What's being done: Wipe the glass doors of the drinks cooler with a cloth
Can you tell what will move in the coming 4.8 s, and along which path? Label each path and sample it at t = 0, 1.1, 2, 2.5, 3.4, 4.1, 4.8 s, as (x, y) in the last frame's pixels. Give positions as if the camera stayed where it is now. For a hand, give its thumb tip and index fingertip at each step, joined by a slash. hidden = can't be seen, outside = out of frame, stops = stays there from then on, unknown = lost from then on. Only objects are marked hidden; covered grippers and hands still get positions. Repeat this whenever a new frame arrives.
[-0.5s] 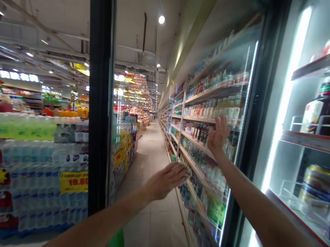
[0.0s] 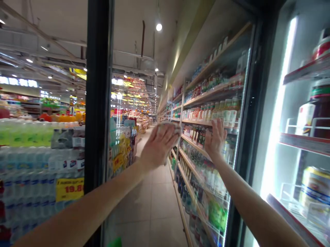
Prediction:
white patterned cloth: (169, 134) (160, 130) (161, 92) (165, 93) (162, 108) (180, 121) (211, 151)
left hand: (172, 155)/(181, 143) (156, 134)/(163, 121) (166, 104)/(169, 91) (171, 106)/(176, 92) (163, 119)/(164, 99) (148, 133)/(142, 114) (156, 152)/(154, 138)
right hand: (208, 132)/(212, 121) (207, 133)/(211, 121) (207, 132)/(210, 121) (206, 132)/(211, 121) (175, 118)/(174, 98) (188, 125)/(189, 113) (201, 157)/(208, 145)

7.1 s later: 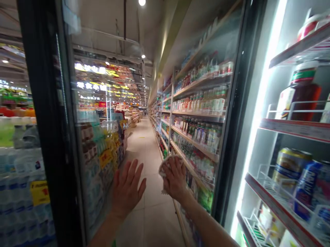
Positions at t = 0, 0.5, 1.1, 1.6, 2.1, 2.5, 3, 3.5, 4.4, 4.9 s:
white patterned cloth: (171, 169) (216, 145) (185, 150) (217, 132) (188, 129) (184, 126) (213, 107) (186, 109) (181, 89) (202, 92)
left hand: (143, 177)/(143, 165) (146, 178)/(142, 165) (145, 178)/(142, 165) (139, 153)/(133, 137) (138, 153)/(133, 138) (138, 152)/(134, 138) (137, 152)/(133, 138) (136, 152)/(133, 138) stops
right hand: (176, 169)/(174, 157) (202, 152)/(209, 140) (181, 154)/(181, 142) (205, 136)/(209, 126) (191, 132)/(193, 119) (186, 129)/(184, 117) (194, 113)/(199, 101) (190, 112)/(190, 100) (168, 99)/(167, 85) (189, 97)/(191, 85)

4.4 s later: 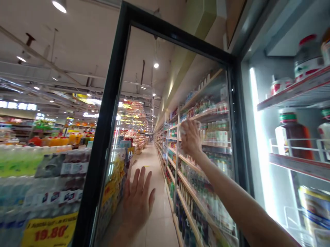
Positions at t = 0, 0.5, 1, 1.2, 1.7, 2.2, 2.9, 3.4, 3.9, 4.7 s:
white patterned cloth: (189, 129) (206, 130) (160, 144) (196, 131) (171, 156) (132, 173) (182, 111) (191, 125) (193, 139) (225, 174)
left hand: (150, 187)/(150, 172) (150, 188)/(151, 173) (136, 174)/(135, 158) (134, 173)/(133, 157) (123, 195)/(128, 177) (115, 207)/(117, 187) (143, 142)/(140, 127) (148, 145)/(147, 130) (152, 155)/(151, 139) (163, 185)/(161, 167)
right hand: (179, 137)/(177, 126) (196, 134)/(197, 125) (161, 149)/(156, 138) (179, 144)/(178, 131) (163, 171)/(159, 157) (128, 177)/(118, 165) (172, 118)/(171, 108) (186, 130)/(186, 119) (185, 146)/(185, 135) (212, 178)/(213, 166)

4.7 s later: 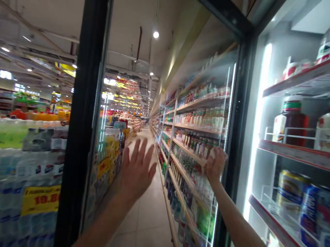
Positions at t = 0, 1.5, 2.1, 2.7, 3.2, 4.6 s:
white patterned cloth: (217, 156) (201, 179) (203, 169) (212, 159) (200, 160) (147, 118)
left hand: (155, 164)/(155, 146) (158, 180)/(160, 164) (157, 180)/(159, 164) (157, 180)/(159, 164) (158, 180)/(159, 164) (156, 134)/(158, 121)
right hand: (204, 159)/(206, 149) (195, 183)/(197, 170) (196, 174)/(200, 162) (197, 163)/(200, 151) (193, 165)/(196, 153) (185, 161)/(188, 148)

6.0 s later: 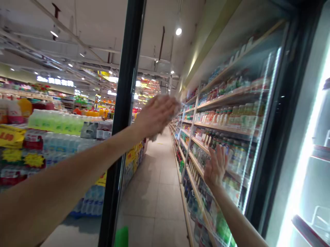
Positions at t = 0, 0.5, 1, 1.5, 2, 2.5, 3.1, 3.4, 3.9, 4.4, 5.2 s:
white patterned cloth: (166, 110) (178, 141) (174, 131) (179, 129) (174, 131) (180, 153) (177, 130) (177, 124) (185, 159) (149, 123) (168, 151)
left hand: (173, 130)/(181, 118) (178, 146)/(187, 139) (178, 146)/(188, 140) (180, 143)/(188, 135) (177, 149)/(186, 142) (178, 155)/(187, 149) (180, 151)/(189, 142) (182, 149)/(191, 140) (185, 161)/(195, 155) (161, 148)/(167, 135) (168, 161)/(179, 149)

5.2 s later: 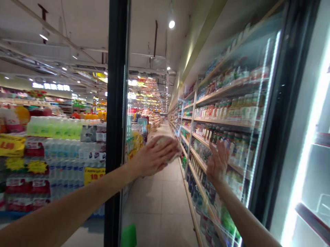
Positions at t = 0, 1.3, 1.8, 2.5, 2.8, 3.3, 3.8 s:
white patterned cloth: (167, 149) (194, 133) (182, 126) (228, 138) (194, 137) (185, 140) (230, 128)
left hand: (168, 159)/(178, 146) (198, 142)/(207, 129) (168, 153)/(170, 137) stops
right hand: (210, 156)/(210, 144) (211, 156)/(213, 143) (181, 140)/(181, 125) (221, 148)/(221, 137) (196, 148)/(194, 136) (191, 150)/(188, 137) (221, 140)/(225, 127)

